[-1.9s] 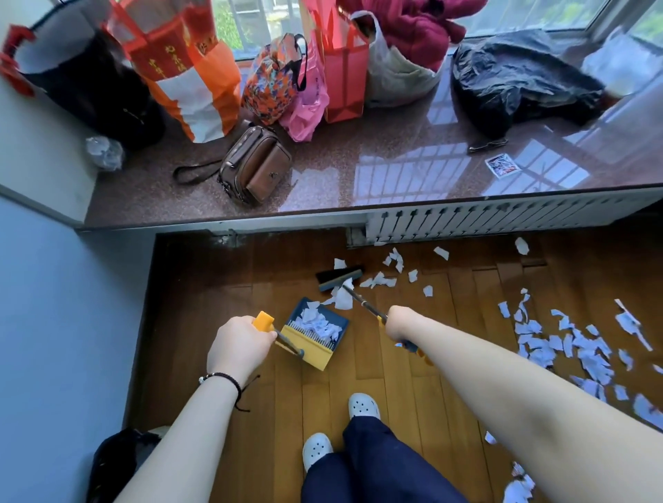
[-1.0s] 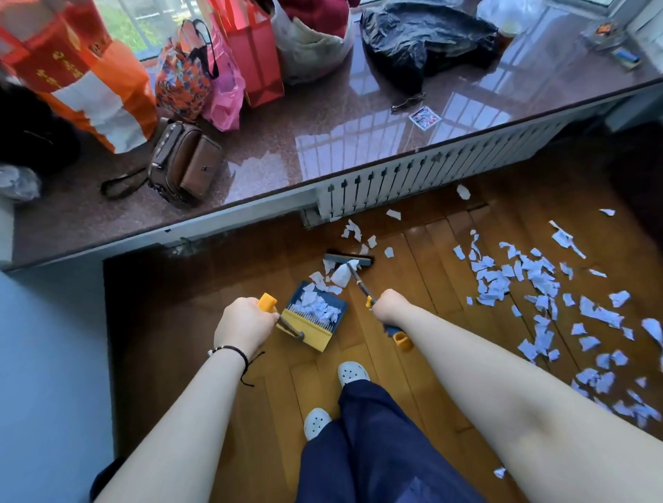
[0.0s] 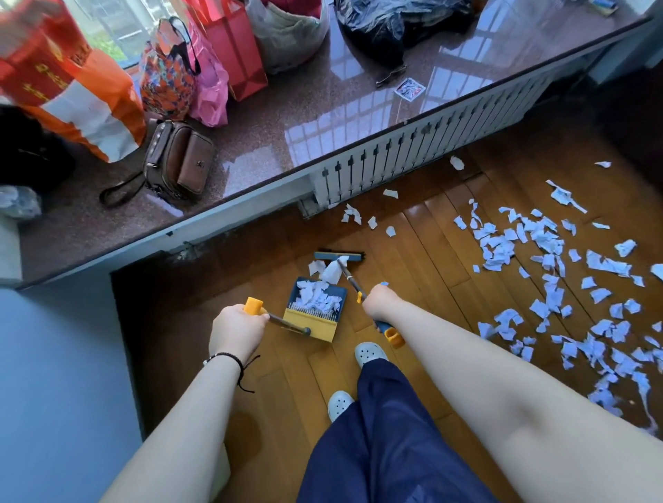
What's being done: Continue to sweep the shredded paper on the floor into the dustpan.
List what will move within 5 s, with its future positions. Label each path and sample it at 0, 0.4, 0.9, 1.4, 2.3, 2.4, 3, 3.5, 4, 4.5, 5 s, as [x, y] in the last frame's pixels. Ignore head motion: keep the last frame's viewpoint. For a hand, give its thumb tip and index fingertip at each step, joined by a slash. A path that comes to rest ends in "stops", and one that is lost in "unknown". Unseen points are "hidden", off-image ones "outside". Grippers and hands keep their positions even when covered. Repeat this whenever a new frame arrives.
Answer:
broom with blue and orange handle: [353, 282] [338, 312] [370, 319] [384, 324] [415, 264] [422, 251] [435, 179] [422, 220] [405, 193] [412, 221] [440, 234]
yellow and blue long-handled dustpan: [314, 312] [304, 325] [313, 335] [335, 332] [374, 284] [376, 274] [377, 238] [382, 238] [377, 239] [376, 243] [387, 260]
pile of shredded white paper: [316, 299] [309, 312] [318, 322] [342, 322] [378, 274] [380, 263] [379, 228] [383, 228] [378, 229] [378, 232] [390, 250]
left hand: [264, 313]/[260, 321] [267, 312]/[259, 323] [262, 328]/[255, 333] [304, 312]/[294, 318] [336, 264]/[325, 271] [336, 257]/[328, 265] [340, 235]/[331, 245] [349, 231]/[339, 238] [345, 234]/[339, 242] [340, 241]/[334, 249] [347, 247]/[339, 255]
right hand: [370, 309]/[370, 311] [373, 332]/[374, 338] [403, 352]/[405, 356] [402, 357]/[396, 357] [440, 299]/[439, 304] [445, 283]/[443, 288] [448, 196]/[445, 200] [446, 236]/[444, 242] [431, 214]/[431, 218] [458, 241]/[447, 242] [483, 261]/[478, 264]

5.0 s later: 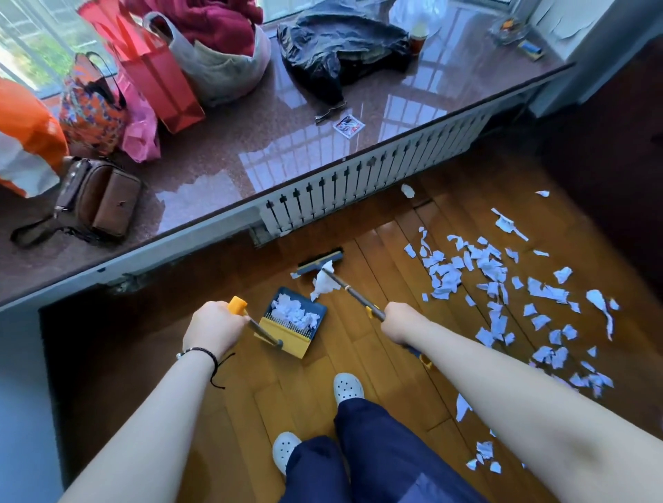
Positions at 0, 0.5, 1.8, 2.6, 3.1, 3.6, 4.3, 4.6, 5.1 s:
broom with blue and orange handle: [351, 291] [345, 304] [320, 358] [298, 402] [383, 443] outside outside outside outside
yellow and blue long-handled dustpan: [290, 325] [289, 327] [272, 369] [261, 408] [339, 456] outside outside outside outside
pile of shredded white paper: [294, 313] [294, 315] [278, 358] [267, 394] [346, 444] outside outside outside outside
left hand: [247, 313]/[237, 323] [246, 321]/[237, 328] [230, 356]/[219, 362] [222, 392]/[214, 399] [297, 439]/[286, 443] outside outside outside outside
right hand: [391, 321]/[387, 323] [382, 329]/[376, 327] [346, 394]/[347, 397] [321, 448]/[322, 453] [401, 493]/[397, 492] outside outside outside outside

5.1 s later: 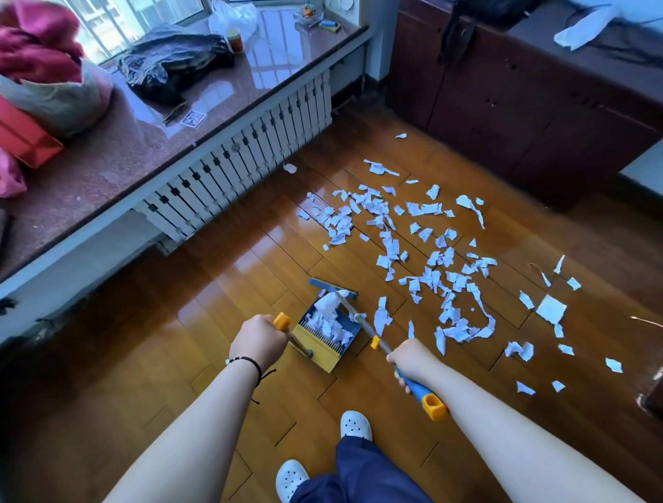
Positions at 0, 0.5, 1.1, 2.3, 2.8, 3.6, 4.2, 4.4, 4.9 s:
broom with blue and orange handle: [363, 323] [347, 338] [344, 315] [252, 374] [225, 387] [199, 429] [173, 431] [154, 438] outside
yellow and blue long-handled dustpan: [323, 335] [321, 341] [302, 352] [209, 384] [179, 409] [158, 449] [144, 455] [121, 480] outside
pile of shredded white paper: [328, 325] [329, 330] [317, 333] [253, 353] [244, 362] [234, 388] [222, 381] [211, 388] [169, 437]
left hand: [288, 329]/[280, 339] [287, 332]/[281, 342] [252, 356]/[242, 367] [175, 383]/[168, 398] [146, 409]/[131, 425] [124, 439]/[112, 456] [87, 466]/[74, 489] [70, 482]/outside outside
right hand: [392, 358]/[393, 363] [371, 369]/[367, 374] [369, 351]/[372, 350] [273, 406]/[273, 412] [245, 426]/[246, 430] [212, 466]/[210, 470] [194, 464]/[193, 470] [175, 464]/[176, 465] outside

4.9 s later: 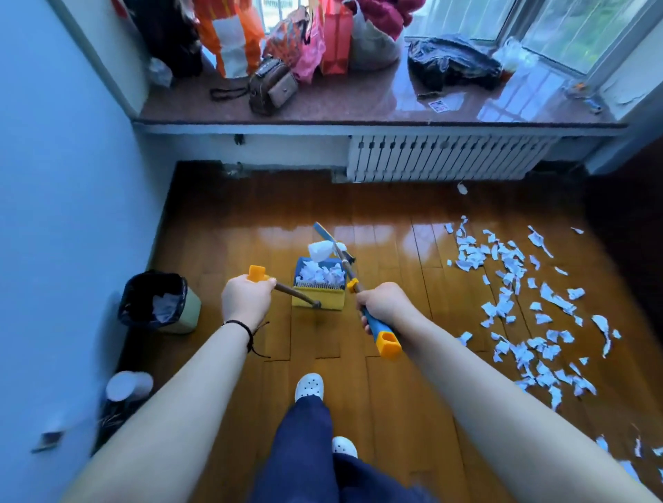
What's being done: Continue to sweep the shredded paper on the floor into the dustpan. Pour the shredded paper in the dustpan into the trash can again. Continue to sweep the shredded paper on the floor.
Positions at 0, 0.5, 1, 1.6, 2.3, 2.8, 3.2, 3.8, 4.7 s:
broom with blue and orange handle: [348, 270] [247, 320] [84, 349] outside outside outside outside outside [335, 257]
yellow and blue long-handled dustpan: [319, 285] [240, 328] [65, 362] outside outside outside outside [1, 377] [292, 279]
pile of shredded white paper: [320, 274] [233, 317] [53, 351] outside outside [158, 305] stops
left hand: [273, 278]/[264, 294] [173, 347]/[166, 375] outside outside outside outside outside outside [269, 271]/[259, 281]
right hand: [361, 308]/[360, 306] [275, 374]/[272, 371] [130, 416]/[130, 418] [8, 471]/[9, 472] outside outside outside [37, 461]/[37, 461] [343, 295]/[342, 299]

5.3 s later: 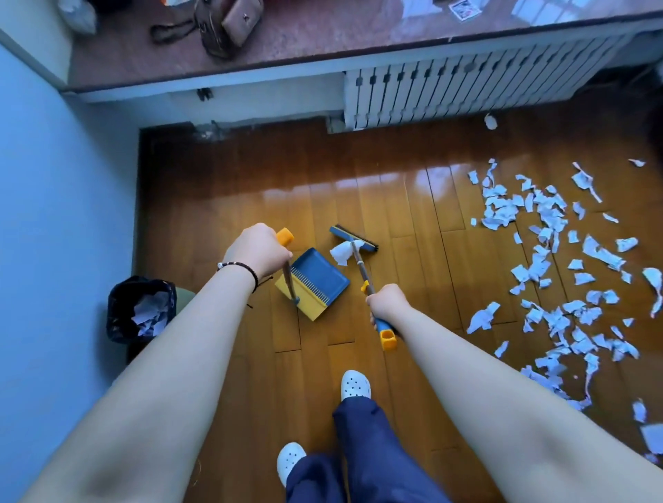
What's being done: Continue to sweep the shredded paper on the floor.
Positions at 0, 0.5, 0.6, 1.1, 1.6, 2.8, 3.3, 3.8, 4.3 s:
broom with blue and orange handle: [364, 272] [354, 302] [355, 307] [423, 352] [605, 405] outside [615, 432] [617, 463] [584, 474]
yellow and blue long-handled dustpan: [312, 285] [314, 300] [315, 303] [372, 342] [517, 371] [609, 383] [591, 402] [576, 425] [564, 441]
left hand: [290, 251]/[276, 258] [289, 265]/[274, 274] [289, 273]/[272, 282] [340, 322]/[328, 327] [499, 333]/[488, 335] [589, 345]/[581, 341] [580, 376]/[569, 369] [564, 390]/[554, 384] [564, 402]/[552, 396]
right hand: [373, 301]/[374, 303] [382, 330]/[382, 338] [378, 339]/[377, 346] [426, 400]/[421, 404] [599, 444]/[594, 445] outside/[656, 456] [600, 472]/[592, 467] outside outside

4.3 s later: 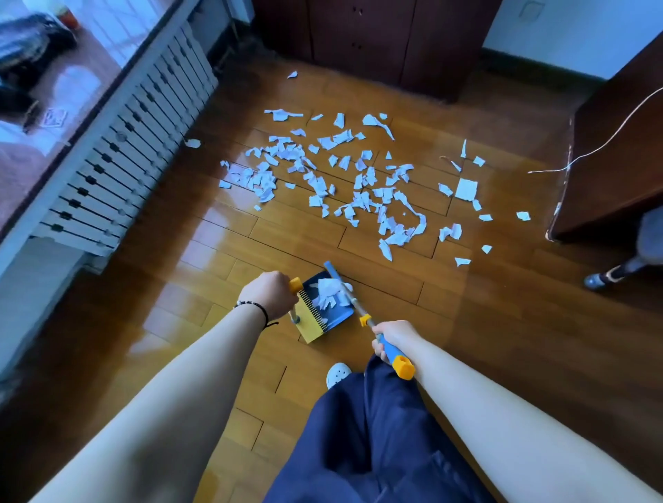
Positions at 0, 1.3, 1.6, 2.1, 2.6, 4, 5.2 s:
broom with blue and orange handle: [356, 305] [467, 207] [458, 215] [464, 199] [465, 217] [530, 224] [608, 231]
yellow and blue long-handled dustpan: [319, 309] [427, 220] [434, 218] [438, 212] [440, 216] [513, 231] [594, 245]
left hand: [295, 292]/[285, 298] [403, 215]/[401, 221] [407, 206]/[407, 210] [409, 208]/[403, 214] [414, 212]/[406, 220] [485, 217]/[484, 223] [567, 230]/[563, 237]
right hand: [376, 335]/[375, 338] [479, 231]/[478, 236] [489, 237]/[487, 240] [484, 221]/[480, 223] [493, 240]/[491, 247] [554, 258]/[550, 262] [641, 256]/[647, 260]

